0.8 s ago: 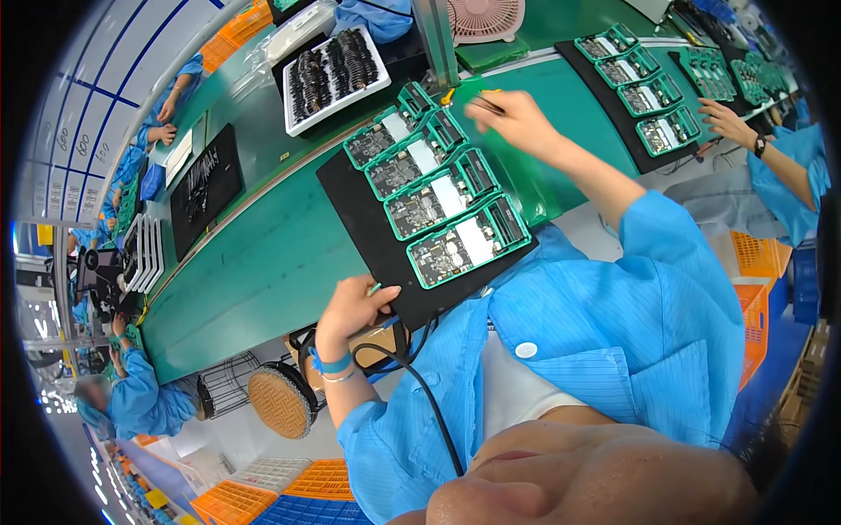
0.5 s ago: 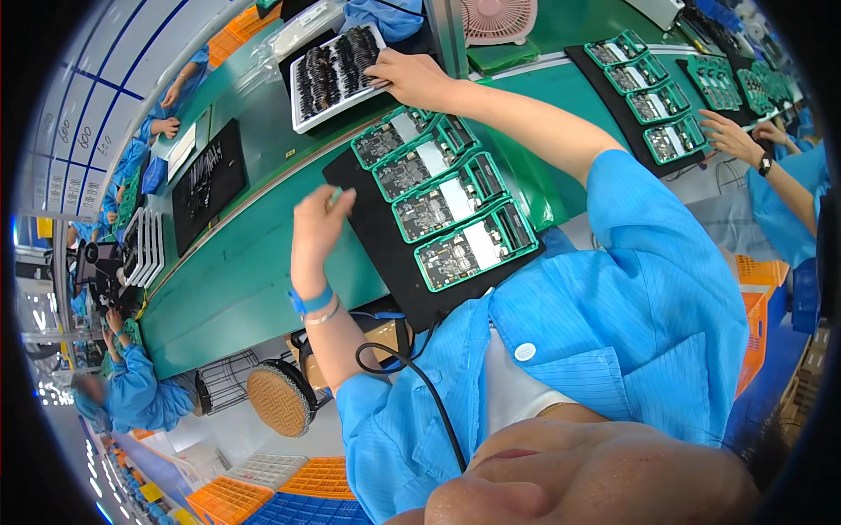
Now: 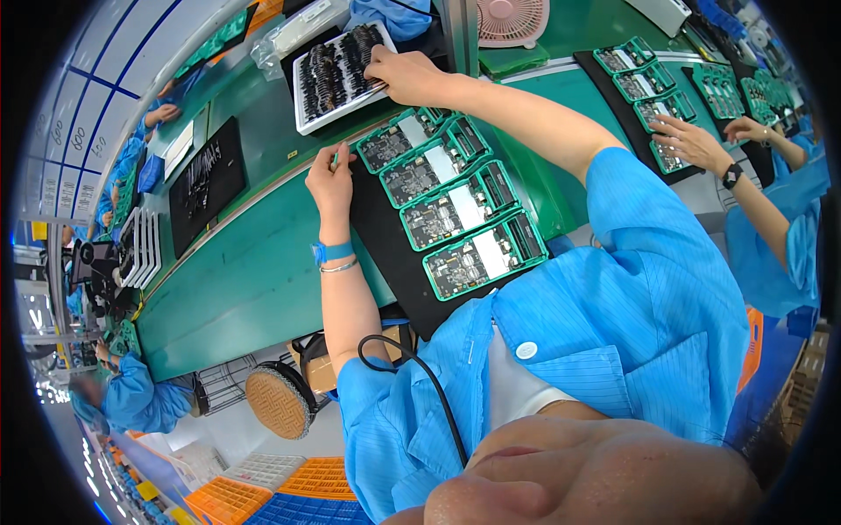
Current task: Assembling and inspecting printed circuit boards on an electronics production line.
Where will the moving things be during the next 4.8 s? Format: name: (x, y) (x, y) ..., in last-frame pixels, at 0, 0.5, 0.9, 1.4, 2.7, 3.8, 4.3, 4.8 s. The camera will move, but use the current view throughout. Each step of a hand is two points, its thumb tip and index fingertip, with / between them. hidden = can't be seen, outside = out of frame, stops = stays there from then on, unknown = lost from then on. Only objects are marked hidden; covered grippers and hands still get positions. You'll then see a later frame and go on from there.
green stick tool: (335, 160) (335, 164) (333, 161) (331, 156) (310, 163) (331, 161) (326, 162) (333, 164)
metal tweezers: (374, 84) (369, 85) (345, 102) (367, 160) hidden (369, 171) (395, 159) (393, 161)
bunch of small black flex cables: hidden (363, 62) (330, 125) (347, 152) (328, 153) (349, 151) (343, 151) (353, 155)
left hand: (345, 147)/(346, 149) (348, 146)/(349, 147) (339, 141)/(332, 120) (351, 150)/(356, 137) (331, 151)/(334, 144) (357, 156)/(361, 147) (350, 156)/(360, 147) (358, 159)/(367, 148)
right hand: (381, 86)/(371, 77) (375, 86)/(371, 78) (342, 125)/(338, 118) (375, 147)/(341, 140) (387, 124)/(391, 122) (377, 148)/(362, 147) (417, 159)/(419, 150) (416, 159)/(413, 146)

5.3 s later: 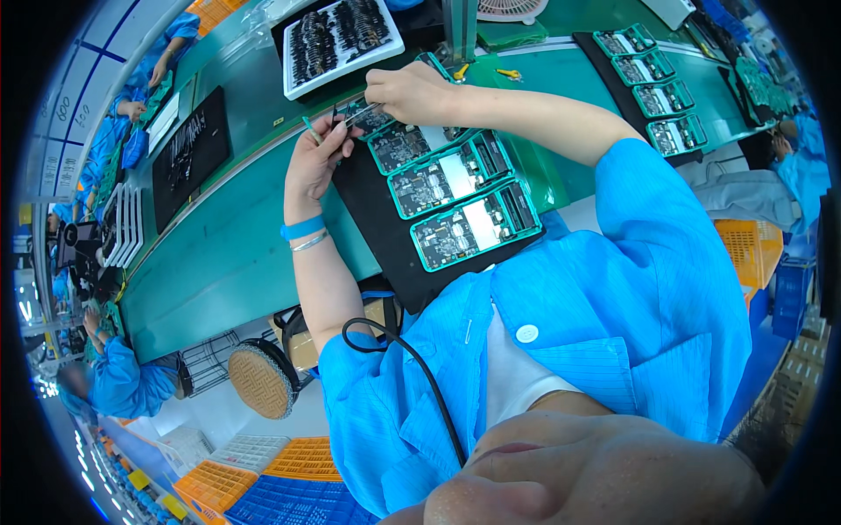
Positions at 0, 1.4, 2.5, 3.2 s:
green stick tool: (313, 130) (358, 185) hidden (446, 225)
metal tweezers: (360, 113) (423, 135) hidden hidden
bunch of small black flex cables: (338, 119) (393, 170) hidden hidden
left hand: (344, 125)/(350, 119) (376, 182)/(375, 173) (443, 210)/(442, 205) (441, 208)/(440, 205)
right hand: (380, 108)/(380, 100) (430, 148)/(429, 133) (502, 255)/(497, 249) (501, 243)/(495, 242)

